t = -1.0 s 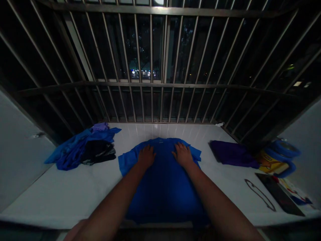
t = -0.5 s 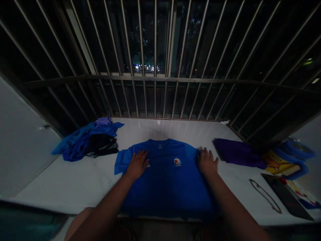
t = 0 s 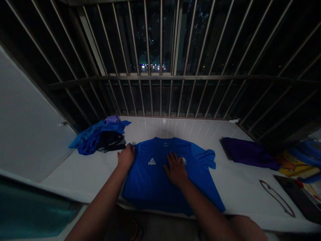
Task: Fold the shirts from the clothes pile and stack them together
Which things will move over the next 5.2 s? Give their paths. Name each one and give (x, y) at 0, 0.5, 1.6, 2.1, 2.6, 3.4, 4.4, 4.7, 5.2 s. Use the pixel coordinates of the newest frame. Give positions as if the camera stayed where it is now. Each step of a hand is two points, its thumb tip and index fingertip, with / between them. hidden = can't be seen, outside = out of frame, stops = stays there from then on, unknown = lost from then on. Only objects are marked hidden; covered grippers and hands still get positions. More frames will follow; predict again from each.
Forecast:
blue T-shirt with white print: (168, 174) (170, 175) (168, 174) (170, 175) (164, 175) (165, 173) (166, 177) (167, 183) (166, 183)
left hand: (135, 150)/(133, 150) (136, 174)/(137, 166) (130, 167)/(133, 169) (168, 149)/(170, 151) (188, 145)/(187, 148) (186, 143)/(188, 140) (138, 159)/(135, 160) (130, 178)/(135, 177) (140, 163)/(139, 162)
right hand: (164, 165)/(167, 156) (165, 165)/(167, 156) (146, 146)/(147, 145) (209, 157)/(213, 159) (193, 182)/(188, 175) (206, 176)/(200, 170) (199, 164)/(198, 165) (207, 185)/(201, 182) (194, 163)/(193, 161)

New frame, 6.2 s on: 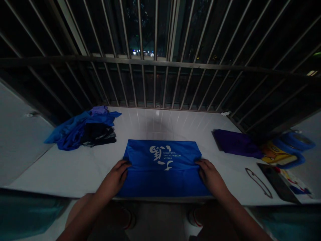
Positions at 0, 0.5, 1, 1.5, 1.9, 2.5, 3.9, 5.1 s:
blue T-shirt with white print: (162, 168) (162, 169) (162, 169) (163, 172) (163, 160) (173, 161) (177, 161) (224, 137)
left hand: (126, 170)/(132, 165) (131, 160)/(131, 156) (130, 172)/(132, 166) (110, 202)/(122, 194) (127, 160)/(125, 157) (120, 154)/(120, 153) (126, 153)/(128, 153) (153, 154)/(152, 148)
right hand: (201, 169)/(194, 163) (195, 165)/(190, 164) (194, 173)/(193, 163) (214, 200)/(201, 189) (202, 163)/(204, 167) (212, 156)/(214, 157) (195, 157)/(200, 158) (232, 124)/(235, 122)

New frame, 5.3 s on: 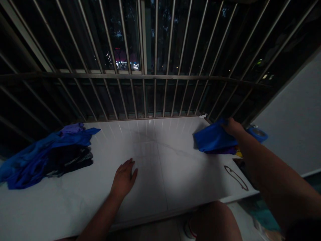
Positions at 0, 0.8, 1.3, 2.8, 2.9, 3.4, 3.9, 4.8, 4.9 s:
blue T-shirt with white print: (204, 140) (215, 145) stops
dark navy shirt with gray patterned shoulders: (69, 160) (69, 160) (69, 160) (125, 224) outside outside outside outside outside
left hand: (136, 170)/(135, 162) (135, 171)/(135, 163) (80, 167)/(74, 162) outside outside outside outside outside outside

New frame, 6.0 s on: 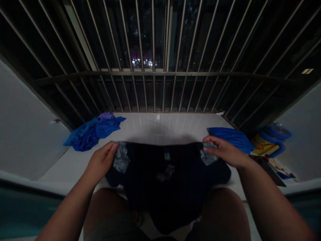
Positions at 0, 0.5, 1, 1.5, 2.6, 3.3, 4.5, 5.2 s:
dark navy shirt with gray patterned shoulders: (167, 183) (164, 165) (163, 165) (165, 165) (166, 164) (167, 166) (165, 166) (164, 165)
left hand: (119, 146)/(119, 151) (151, 149)/(152, 143) (139, 146)/(135, 148) (145, 161)/(149, 152) (140, 159)/(143, 157) (165, 139)/(166, 141) (151, 138)/(147, 137) (147, 153)/(148, 151)
right hand: (202, 147)/(202, 146) (176, 154)/(176, 146) (176, 158)/(177, 150) (176, 158)/(177, 150) (148, 137)/(150, 135) (185, 143)/(189, 141) (172, 138)/(175, 135) (189, 157)/(182, 155)

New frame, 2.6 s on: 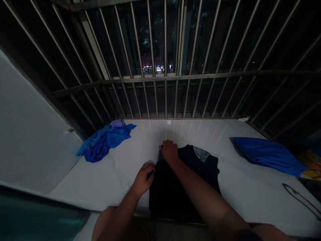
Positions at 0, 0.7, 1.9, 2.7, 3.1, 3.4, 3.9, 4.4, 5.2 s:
left hand: (152, 175)/(156, 173) (182, 153)/(181, 155) (163, 148)/(159, 147) (160, 167)/(161, 166) (165, 152)/(165, 149) (162, 153)/(163, 147) (163, 164)/(168, 159) (162, 150)/(163, 147) (150, 187)/(158, 175)
right hand: (161, 148)/(163, 145) (205, 156)/(209, 154) (188, 149)/(191, 146) (212, 176)/(203, 173) (201, 156)/(200, 152) (196, 156)/(196, 149) (195, 164)/(194, 155) (198, 154)/(197, 150) (220, 199)/(205, 185)

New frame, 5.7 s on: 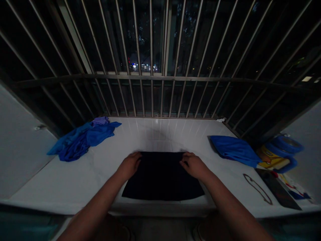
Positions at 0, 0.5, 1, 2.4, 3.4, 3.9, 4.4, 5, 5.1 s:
dark navy shirt with gray patterned shoulders: (161, 177) (163, 171) (165, 167) (163, 175) (163, 172) (162, 173) (163, 164) (167, 187) (169, 188)
left hand: (139, 162)/(143, 158) (145, 156)/(145, 153) (136, 180)/(141, 176) (136, 189)/(145, 179) (131, 189)/(139, 177) (146, 177)/(148, 167) (155, 172)/(148, 163) (139, 214)/(148, 210) (145, 209)/(150, 210)
right hand: (182, 164)/(180, 162) (180, 161)/(178, 155) (196, 177)/(184, 169) (191, 182)/(183, 174) (194, 179)/(196, 174) (183, 168)/(185, 161) (168, 169)/(167, 159) (187, 211)/(173, 204) (188, 212)/(176, 204)

